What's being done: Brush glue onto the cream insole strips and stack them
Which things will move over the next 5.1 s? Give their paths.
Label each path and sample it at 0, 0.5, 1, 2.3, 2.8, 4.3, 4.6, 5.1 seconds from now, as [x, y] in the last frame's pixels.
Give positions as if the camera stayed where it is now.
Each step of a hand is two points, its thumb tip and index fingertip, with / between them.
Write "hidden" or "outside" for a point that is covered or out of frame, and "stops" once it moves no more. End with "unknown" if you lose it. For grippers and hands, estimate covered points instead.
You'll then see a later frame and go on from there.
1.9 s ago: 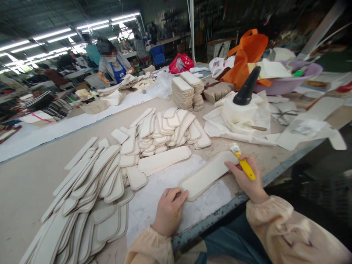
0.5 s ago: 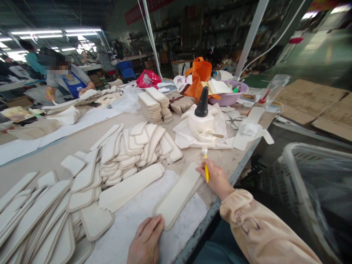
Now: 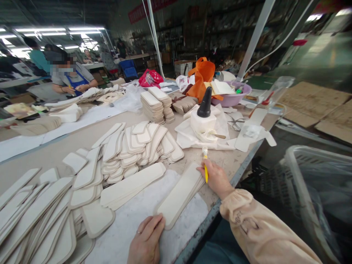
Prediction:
yellow glue brush: [206, 166] [191, 190] [206, 170] [259, 172] [253, 171] [205, 175] [193, 215] [216, 184]
cream insole strip with beige backing: [180, 195] [182, 195] [182, 195] [220, 257] [229, 263] [184, 235] [184, 234] [181, 257]
left hand: [151, 232]/[163, 221] [151, 231]/[162, 222] [153, 232]/[164, 220] [188, 229]/[190, 224] outside/[203, 250] [168, 238]/[171, 240] [167, 236]/[171, 241] [159, 245]/[166, 247]
right hand: [200, 168]/[202, 168] [187, 201]/[188, 193] [200, 175]/[200, 171] [230, 175]/[243, 165] [232, 176]/[241, 164] [197, 182]/[200, 177] [188, 227]/[188, 217] [210, 191]/[209, 181]

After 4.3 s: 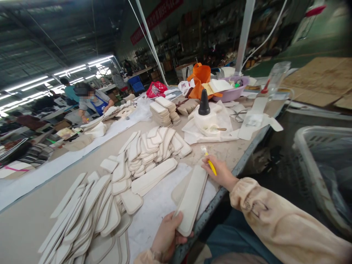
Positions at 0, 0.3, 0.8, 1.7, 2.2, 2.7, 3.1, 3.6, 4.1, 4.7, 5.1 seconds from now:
yellow glue brush: [210, 162] [202, 193] [220, 168] [220, 167] [206, 183] [198, 183] [222, 158] [194, 199] [205, 182] [193, 188] [219, 155]
cream insole strip with beige backing: [193, 199] [192, 200] [194, 202] [119, 166] [120, 163] stops
left hand: [184, 210]/[188, 215] [184, 209]/[188, 216] [177, 211]/[184, 215] [132, 181]/[124, 177] [183, 204]/[173, 192] stops
right hand: [204, 168]/[206, 164] [199, 201]/[198, 195] [215, 174]/[214, 166] [216, 171]/[213, 166] [203, 182]/[198, 184] [193, 181]/[193, 186] [215, 158]/[214, 159] [188, 200]/[189, 207] [199, 179]/[199, 185] [189, 185]/[189, 191] [212, 154]/[211, 158]

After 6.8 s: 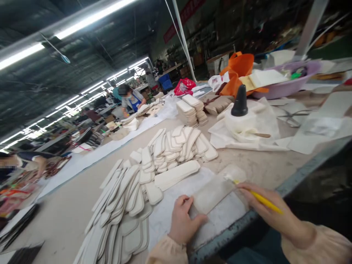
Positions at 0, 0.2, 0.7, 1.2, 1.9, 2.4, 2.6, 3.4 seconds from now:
yellow glue brush: [254, 194] [278, 188] [274, 191] [267, 191] [267, 188] [243, 179] [242, 178] [238, 178]
cream insole strip: [177, 174] [177, 174] [179, 172] [177, 172] [228, 202] [216, 187] [216, 187] [212, 186]
left hand: [204, 216]/[193, 198] [183, 195]/[179, 186] [171, 179]/[170, 175] [167, 173]/[167, 174] [207, 202]/[212, 198] [184, 207]/[188, 203] [187, 212]/[192, 207] [191, 214]/[195, 207]
right hand: [245, 196]/[239, 190] [262, 184]/[257, 179] [262, 188]/[257, 182] [256, 189]/[251, 180] [242, 190]/[263, 182] [226, 180]/[241, 175] [225, 180]/[240, 174] [223, 182]/[233, 177]

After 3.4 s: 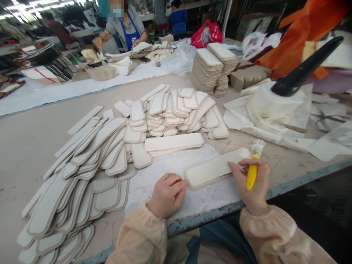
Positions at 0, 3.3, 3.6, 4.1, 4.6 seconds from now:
yellow glue brush: [254, 166] [261, 162] [278, 165] outside outside
beige backing strip: [217, 172] [217, 172] [221, 170] [255, 177] [297, 248]
cream insole strip: [218, 166] [221, 169] [225, 169] [261, 178] [309, 258]
left hand: [183, 187]/[189, 182] [183, 183]/[191, 180] [182, 185]/[189, 178] [240, 185]/[232, 181] [304, 249]/[279, 227]
right hand: [231, 165]/[246, 163] [245, 164]/[255, 158] [255, 162]/[270, 160] [321, 161]/outside outside

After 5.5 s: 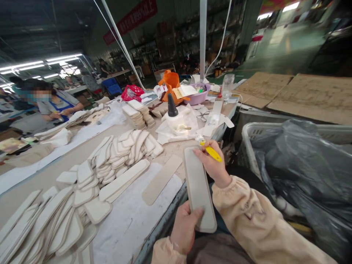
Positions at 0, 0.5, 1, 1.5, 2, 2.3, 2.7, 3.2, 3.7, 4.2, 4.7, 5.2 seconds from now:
yellow glue brush: [210, 150] [211, 150] [208, 151] [206, 151] [204, 151] [201, 152] [196, 153] [196, 158] [190, 164] [197, 162] [179, 159] [184, 157]
beige backing strip: [199, 188] [200, 189] [197, 193] [197, 190] [195, 194] [192, 194] [186, 195] [175, 195] [130, 178] [77, 177] [75, 175] [73, 174]
cream insole strip: [199, 188] [200, 190] [197, 193] [197, 191] [196, 194] [193, 194] [187, 195] [176, 195] [132, 177] [77, 176] [74, 174] [72, 173]
left hand: [204, 207]/[207, 203] [203, 208]/[207, 202] [203, 214]/[207, 210] [199, 213]/[205, 213] [198, 214]/[204, 217] [195, 216]/[202, 218] [183, 215]/[192, 213] [151, 221]/[154, 225] [90, 194]/[95, 194] [97, 187]/[87, 181] [151, 198]/[145, 189] [143, 198]/[145, 200]
right hand: [196, 151]/[206, 148] [197, 151]/[207, 149] [194, 154]/[203, 149] [193, 153]/[203, 149] [190, 153]/[200, 150] [187, 154]/[196, 150] [183, 156]/[193, 150] [183, 164]/[191, 156] [179, 167]/[186, 163] [188, 165]/[191, 161] [175, 166]/[176, 161] [177, 166]/[181, 158]

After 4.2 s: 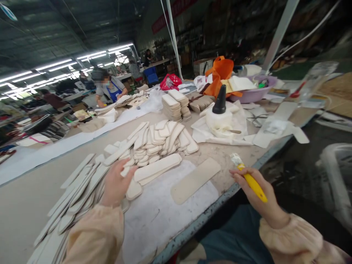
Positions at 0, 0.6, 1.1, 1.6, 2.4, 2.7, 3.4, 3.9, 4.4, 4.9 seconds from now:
yellow glue brush: [250, 180] [218, 165] [227, 166] [244, 177] [192, 194] [196, 183] [196, 202] [221, 166] [194, 197] [190, 196]
beige backing strip: [196, 180] [195, 179] [195, 184] [197, 193] [185, 184] stops
left hand: [136, 169]/[129, 161] [179, 197]/[174, 185] [174, 195]/[176, 198] [168, 205]/[167, 206] [171, 216]/[176, 211] stops
right hand: [236, 179]/[240, 175] [211, 171]/[214, 166] [215, 173]/[222, 165] [225, 178]/[238, 172] [186, 191]/[187, 196] [188, 181]/[192, 186] [190, 202]/[191, 199] [213, 165]/[216, 170] [186, 198]/[186, 202] [186, 192]/[188, 197]

